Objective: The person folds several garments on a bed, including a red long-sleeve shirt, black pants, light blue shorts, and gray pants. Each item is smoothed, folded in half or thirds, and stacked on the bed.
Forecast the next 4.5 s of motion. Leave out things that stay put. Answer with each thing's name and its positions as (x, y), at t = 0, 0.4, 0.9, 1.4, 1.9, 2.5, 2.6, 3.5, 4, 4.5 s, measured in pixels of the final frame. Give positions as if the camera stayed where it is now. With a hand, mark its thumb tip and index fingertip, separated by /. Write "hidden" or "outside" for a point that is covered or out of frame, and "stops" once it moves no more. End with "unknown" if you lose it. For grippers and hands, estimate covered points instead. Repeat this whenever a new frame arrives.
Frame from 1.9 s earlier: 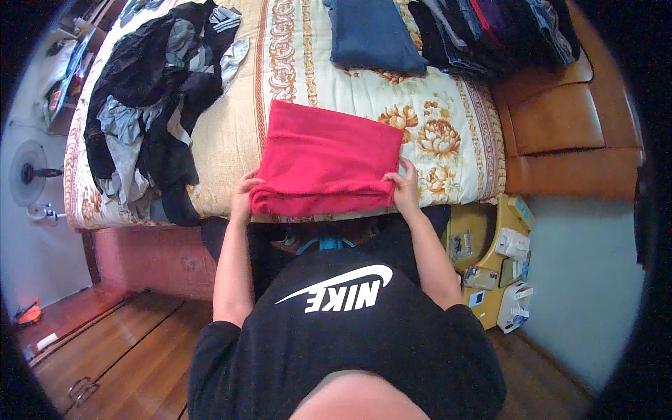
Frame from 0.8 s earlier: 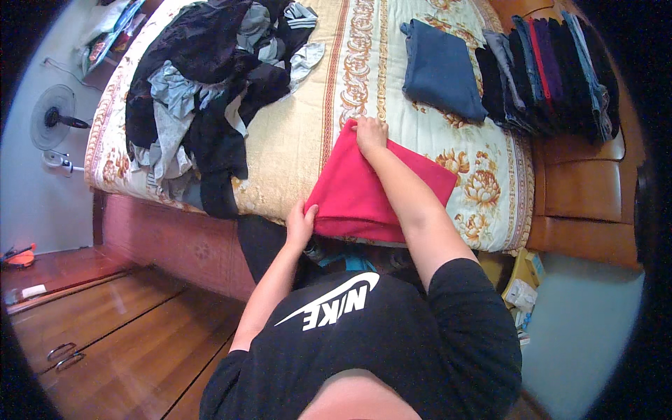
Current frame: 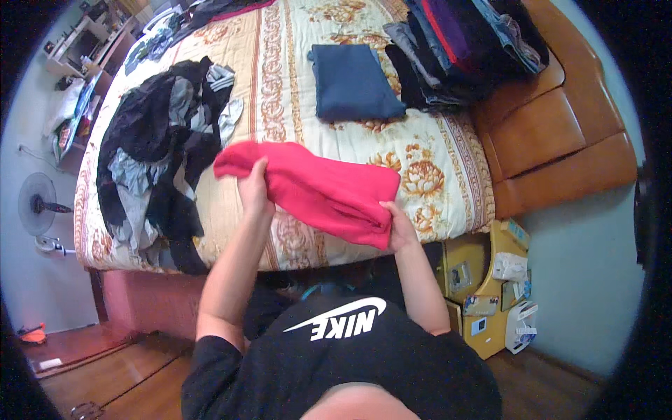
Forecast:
folded red garment: (320, 191) (357, 50) (354, 75) stops
black pants: (142, 121) (142, 121) (142, 121) (142, 121) (142, 126) (249, 167) (261, 174) (335, 216) (368, 198) (385, 201)
left hand: (268, 157)/(265, 152) (310, 42)/(300, 46) (280, 188)/(274, 180) (225, 167)/(225, 164) (150, 146)/(146, 151) (342, 222)/(343, 217) (336, 226)/(335, 224) (327, 195)/(292, 183) (346, 185)/(326, 175) (370, 147)/(374, 148)
right hand: (383, 199)/(372, 195) (364, 92)/(380, 93) (361, 107)/(374, 112) (326, 169)/(331, 157) (319, 178)/(317, 167) (330, 190)/(318, 201) (337, 208)/(330, 208) (381, 185)/(388, 182) (429, 176)/(426, 170) (407, 189)/(404, 165)

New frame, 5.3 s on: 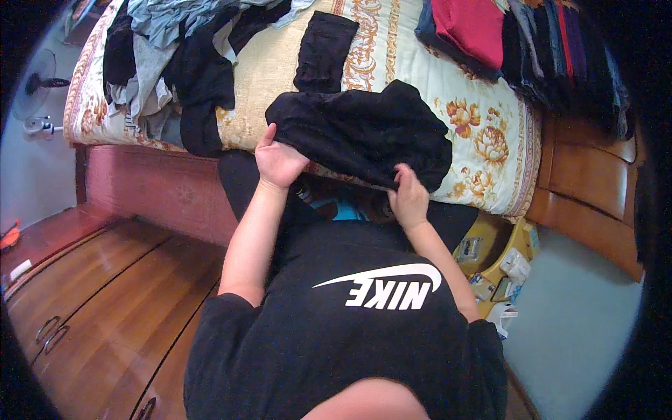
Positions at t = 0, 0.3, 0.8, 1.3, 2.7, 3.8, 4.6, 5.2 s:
black pants: (357, 128) (339, 114) (365, 127) (351, 118) (401, 87) (366, 61) (374, 69) (376, 77)
left hand: (273, 124)/(301, 108) (249, 117)/(291, 88) (245, 107)/(259, 96) (133, 51)/(160, 45) (317, 49)/(310, 41) (266, 76)/(259, 75) (266, 79)/(254, 85) (262, 79)/(247, 82)
right hand: (392, 187)/(400, 165) (396, 165)/(404, 126) (473, 154)/(469, 136) (489, 144)/(494, 131) (506, 153)/(511, 149) (384, 117)/(388, 109) (509, 134)/(505, 128) (508, 162)/(517, 162)

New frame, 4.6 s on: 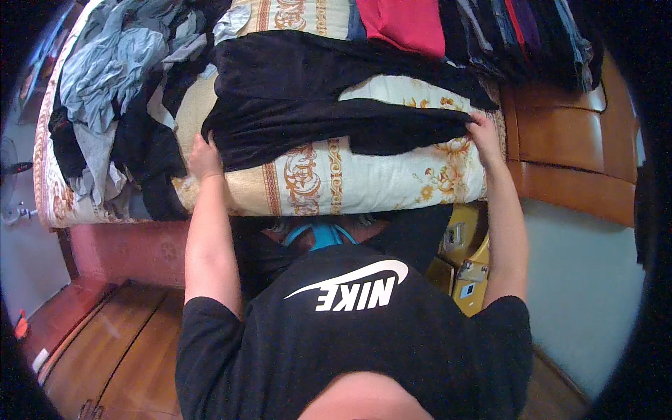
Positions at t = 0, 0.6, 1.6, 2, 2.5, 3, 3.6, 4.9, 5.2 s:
black pants: (310, 100) (309, 106) (308, 116) (309, 118) (316, 120) (315, 122) (305, 121) (314, 120) (348, 134)
left hand: (210, 133)/(200, 141) (206, 133)/(193, 139) (256, 178)/(252, 154) (269, 181)/(276, 168) (288, 193)/(310, 174) (303, 189)/(316, 168) (202, 154)/(180, 150) (304, 54)/(294, 42) (254, 99)/(256, 89)
right hand: (465, 123)/(460, 117) (471, 144)/(481, 142) (486, 166)/(484, 168) (493, 162)/(494, 162) (488, 169)/(495, 162) (470, 145)/(478, 139) (374, 182)/(387, 150) (512, 107)/(510, 98) (516, 139)/(514, 124)

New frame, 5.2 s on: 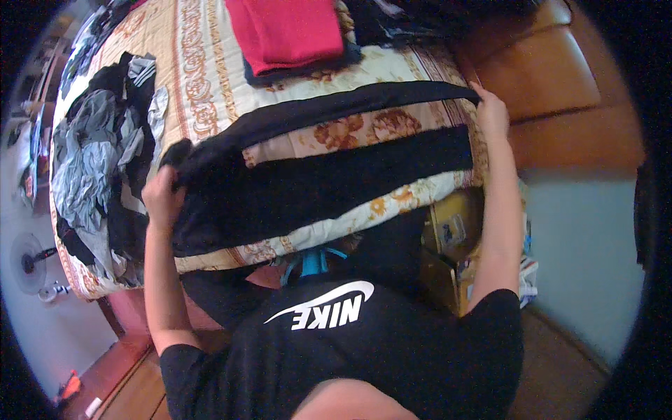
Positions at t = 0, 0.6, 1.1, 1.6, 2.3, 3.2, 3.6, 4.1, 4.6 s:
black pants: (252, 189) (318, 178) (313, 180) (274, 191) (244, 200) (244, 198) (240, 198) (240, 195) (232, 202)
left hand: (179, 183)/(174, 177) (218, 232)/(218, 218) (223, 236)/(225, 218) (220, 209)/(214, 199) (169, 244)/(168, 241) (160, 210)/(164, 211) (159, 203)/(166, 195) (165, 191)/(159, 188) (176, 225)/(161, 223)
right hand: (481, 102)/(472, 85) (465, 165)/(458, 150) (460, 133)/(466, 131) (326, 166)/(330, 142) (294, 187)/(288, 161) (262, 145)/(261, 136) (269, 150)/(264, 138) (267, 150)/(266, 135) (269, 224)/(262, 218)

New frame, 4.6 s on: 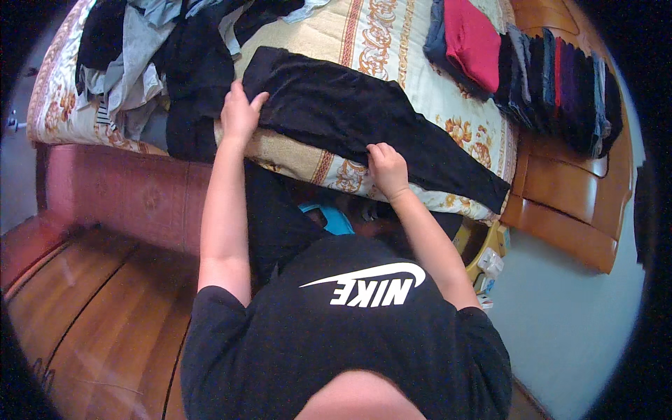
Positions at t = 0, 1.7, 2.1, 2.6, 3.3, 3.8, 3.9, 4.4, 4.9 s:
black pants: (362, 118) (373, 129) (393, 140) (408, 149) (406, 140) (405, 145) (411, 144) (359, 124) (351, 122)
left hand: (263, 93)/(237, 79) (259, 84)/(236, 74) (271, 110)/(263, 86) (385, 184)/(397, 156) (418, 195)/(436, 173) (461, 181)/(451, 160) (452, 146)/(458, 162) (397, 130)/(385, 124) (393, 128)/(377, 118)
right hand: (370, 159)/(372, 150) (384, 110)/(399, 96) (412, 159)/(434, 144) (490, 185)/(495, 189) (495, 189)/(497, 189) (507, 174)/(504, 166) (488, 164)/(491, 155) (449, 165)/(462, 164) (415, 159)/(433, 141)

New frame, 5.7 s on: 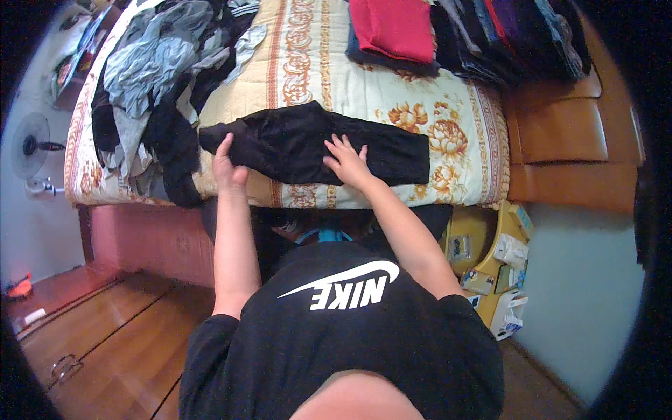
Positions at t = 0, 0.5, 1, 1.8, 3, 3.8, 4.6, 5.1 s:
black pants: (310, 145) (357, 143) (366, 150) (369, 112) (354, 151) (365, 154) hidden hidden
left hand: (230, 135)/(230, 126) (397, 183)/(409, 155) (326, 152)/(308, 151) (308, 83)/(309, 78) (307, 149)/(295, 143) (306, 151)/(322, 148) unknown
right hand: (325, 161)/(328, 143) (398, 134)/(401, 119) (408, 152)/(427, 153) (425, 136)/(430, 118) (392, 156)/(394, 148) (408, 162)/(415, 147) unknown

